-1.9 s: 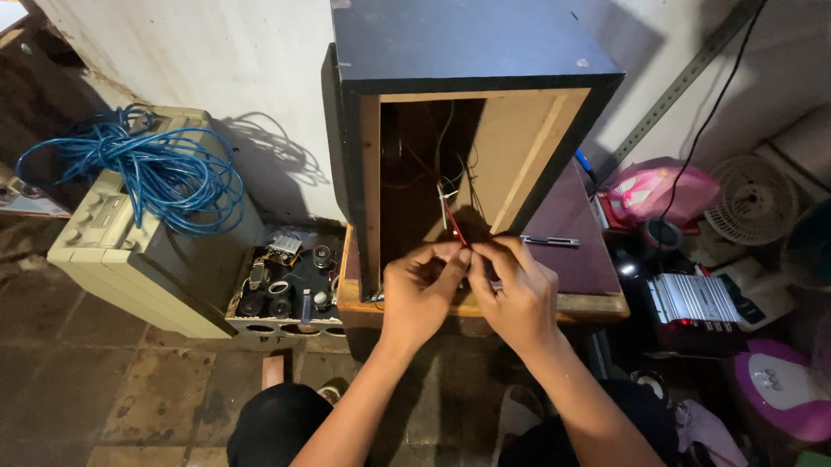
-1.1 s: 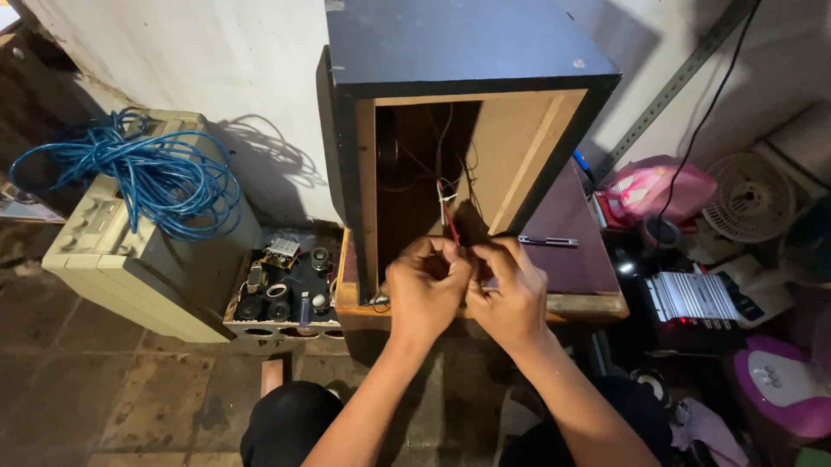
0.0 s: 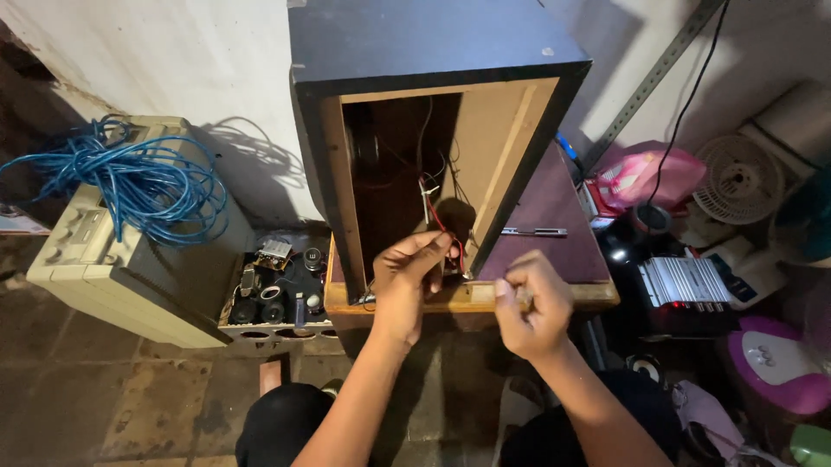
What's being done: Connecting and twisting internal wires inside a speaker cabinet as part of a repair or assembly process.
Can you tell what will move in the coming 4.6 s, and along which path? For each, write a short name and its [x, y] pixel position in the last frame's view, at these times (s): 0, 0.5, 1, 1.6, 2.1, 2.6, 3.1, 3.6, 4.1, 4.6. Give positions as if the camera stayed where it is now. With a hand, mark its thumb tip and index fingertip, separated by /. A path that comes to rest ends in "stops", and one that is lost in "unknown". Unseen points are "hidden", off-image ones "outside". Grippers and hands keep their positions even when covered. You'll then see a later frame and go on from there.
left hand: [448, 237]/[453, 237] [455, 237]/[458, 238] [466, 254]/[460, 230] [484, 273]/[462, 236] [473, 271]/[460, 235] [468, 270]/[467, 253] [467, 270]/[462, 241] [463, 272]/[471, 272] [460, 273]/[469, 280] [455, 287]/[463, 277]
right hand: [505, 277]/[503, 292] [470, 278]/[479, 266] [488, 269]/[509, 252] [488, 275]/[507, 259] [490, 266]/[481, 264] [481, 265]/[471, 260] [479, 263]/[475, 262] [479, 265]/[475, 263] [478, 268]/[471, 267] [514, 261]/[510, 261]

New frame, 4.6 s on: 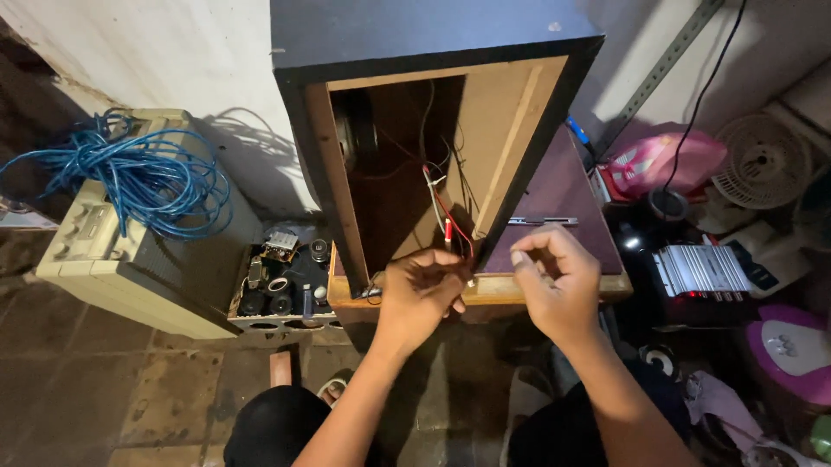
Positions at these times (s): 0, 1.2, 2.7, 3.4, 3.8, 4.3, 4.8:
left hand: [457, 281]/[466, 271] [475, 273]/[475, 268] [459, 275]/[470, 269] [468, 270]/[468, 266] [451, 269]/[461, 262] [443, 246]/[459, 243] [469, 258]/[465, 244]
right hand: [519, 254]/[515, 254] [488, 292]/[487, 284] [470, 245]/[466, 244] [474, 246]/[468, 247] [482, 250]/[471, 273] [466, 284]/[465, 280] [478, 280]/[472, 278]

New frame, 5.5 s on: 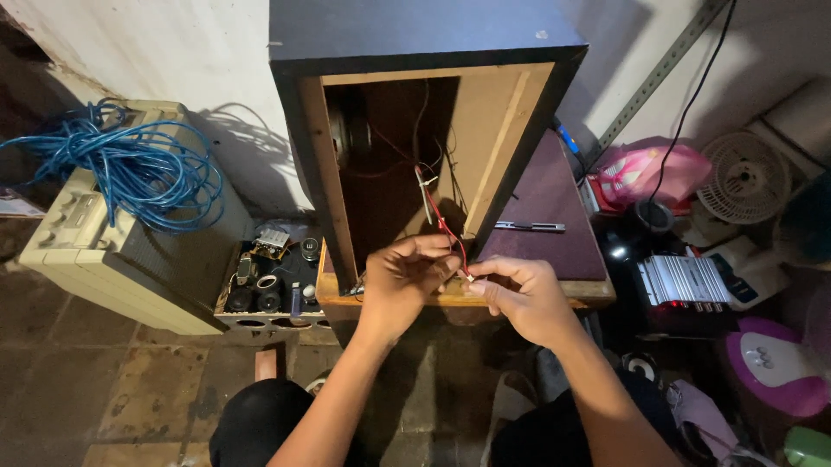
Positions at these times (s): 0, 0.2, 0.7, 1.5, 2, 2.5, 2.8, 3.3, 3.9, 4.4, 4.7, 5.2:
red, black and white speaker wires: [440, 222] [440, 222] [440, 222] [436, 222] [425, 225] [428, 221] [426, 220] [432, 220] [431, 221] stops
tool holder cup with tools: hidden hidden hidden hidden hidden [459, 66] [459, 66] [459, 66] [459, 66] [456, 70] [460, 71] [489, 75]
short black heat-shrink tube: hidden hidden hidden hidden hidden [485, 127] [485, 127] [514, 127] [578, 79] stops
left hand: [460, 261]/[451, 243] [460, 260]/[451, 242] [461, 262]/[452, 242] [450, 258]/[449, 250] [435, 254]/[436, 262] [436, 248]/[435, 253] [438, 249]/[437, 257] [444, 247]/[442, 258] [442, 250]/[441, 257] [430, 257]/[427, 263] [438, 252]/[435, 256] [438, 253]/[435, 257]
right hand: [473, 285]/[466, 273] [476, 288]/[469, 275] [474, 286]/[470, 276] [465, 298]/[461, 287] [516, 213]/[513, 220] [514, 148]/[513, 152] [482, 135]/[490, 134] [493, 149]/[505, 156] [491, 137]/[495, 142] [448, 75]/[445, 57] [454, 72]/[450, 58] [498, 83]/[485, 75]

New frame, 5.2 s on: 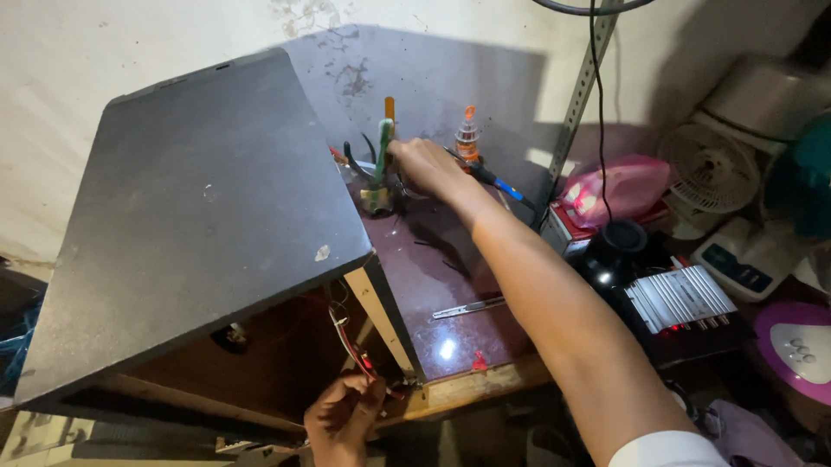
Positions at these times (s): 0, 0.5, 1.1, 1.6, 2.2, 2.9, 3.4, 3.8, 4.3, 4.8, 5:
black wooden speaker cabinet: [223, 266] [223, 266] [223, 266] [223, 266] [223, 266] [223, 266] [223, 266] [223, 266] [223, 266] [223, 266] [234, 279]
red, black and white speaker wires: [361, 359] [363, 357] [362, 358] [362, 357] [359, 355] [363, 368] [352, 388] stops
silver utility knife: [470, 307] [470, 307] [470, 307] [470, 307] [470, 307] [467, 313] [472, 291] [476, 239] [469, 241] stops
tool holder cup with tools: [380, 193] [386, 190] [371, 176] stops
short black heat-shrink tube: [422, 243] [422, 243] [422, 243] [421, 265] [416, 264] hidden hidden hidden hidden hidden hidden
left hand: [381, 385]/[379, 390] [381, 386]/[378, 388] [380, 384]/[378, 389] [378, 382]/[377, 398] [379, 382]/[375, 396] [365, 418]/[367, 395] outside [201, 465]/[178, 438] [250, 443]/[195, 416] [251, 440]/[194, 415] [254, 432]/[201, 410]
right hand: [416, 168]/[401, 164] [394, 159]/[394, 156] [405, 173]/[400, 172] [424, 266]/[423, 264] [396, 195]/[384, 170] [474, 313]/[472, 293] [485, 296]/[486, 287] [483, 239]/[488, 234] [448, 261]/[460, 269] [417, 256]/[418, 264] [433, 219]/[444, 212]

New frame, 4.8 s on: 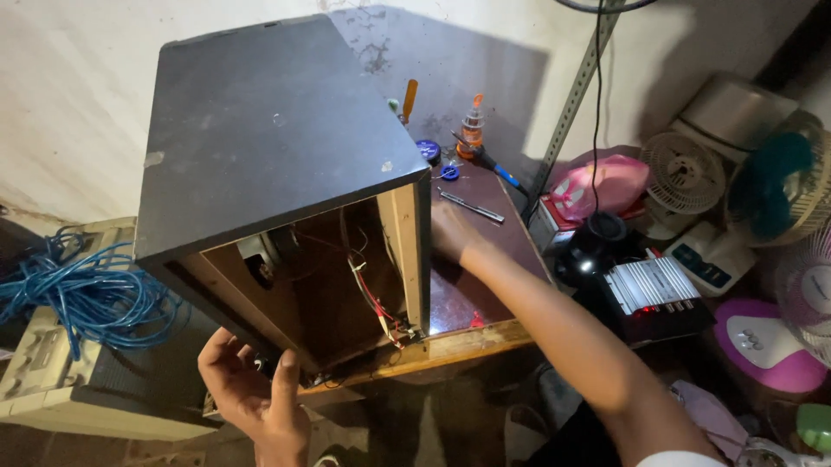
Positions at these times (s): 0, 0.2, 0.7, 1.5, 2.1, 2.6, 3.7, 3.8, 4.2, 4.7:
black wooden speaker cabinet: [293, 201] [293, 200] [300, 203] [329, 206] [404, 202] [464, 195] [469, 179] [467, 181] [471, 174] [476, 173]
left hand: [285, 355]/[232, 332] [288, 347]/[239, 327] [321, 351]/[307, 325] [321, 355]/[277, 310] [358, 377]/[302, 324] [409, 360]/[355, 305] [353, 375]/[344, 288] [310, 287]/[329, 263] [338, 199]/[300, 181] [327, 193]/[315, 178]
right hand: [421, 227]/[422, 235] [438, 194]/[448, 189] [455, 279]/[472, 287] [423, 327]/[429, 278] [452, 307]/[466, 321] [513, 301]/[521, 318] [507, 300]/[524, 336] [506, 294]/[527, 333] [505, 289]/[513, 313] [511, 289]/[523, 323]

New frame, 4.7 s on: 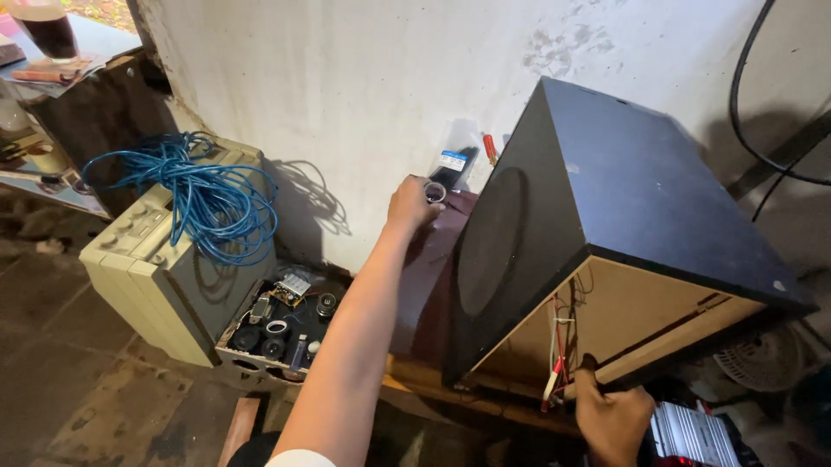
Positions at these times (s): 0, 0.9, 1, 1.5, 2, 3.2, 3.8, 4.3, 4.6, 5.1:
black wooden speaker cabinet: [604, 256] [596, 252] [594, 250] [594, 250] [572, 241] [582, 265] stops
red, black and white speaker wires: [560, 363] [560, 363] [560, 363] [560, 363] [560, 363] [561, 356] [551, 341] [560, 351] [552, 349] [546, 349]
roll of black electrical tape: [434, 193] [403, 195] [401, 221] [441, 311] [439, 312] [662, 423] [648, 416] [642, 420] [627, 414] [617, 409]
left hand: [444, 209]/[437, 192] [403, 199]/[403, 187] [402, 225]/[404, 218] [443, 310]/[427, 283] [439, 306]/[418, 275] [552, 390]/[535, 380] [543, 380]/[538, 364] [530, 378]/[541, 368] [534, 369]/[537, 366] [538, 391]/[531, 372]
right hand: [589, 375]/[594, 413] [569, 369]/[602, 372] [568, 370]/[599, 385] [556, 365]/[570, 365] [543, 348]/[552, 328] [619, 411]/[623, 406] [601, 418]/[604, 399] [592, 419]/[594, 401] [580, 416]/[579, 400] [592, 411]/[590, 400]

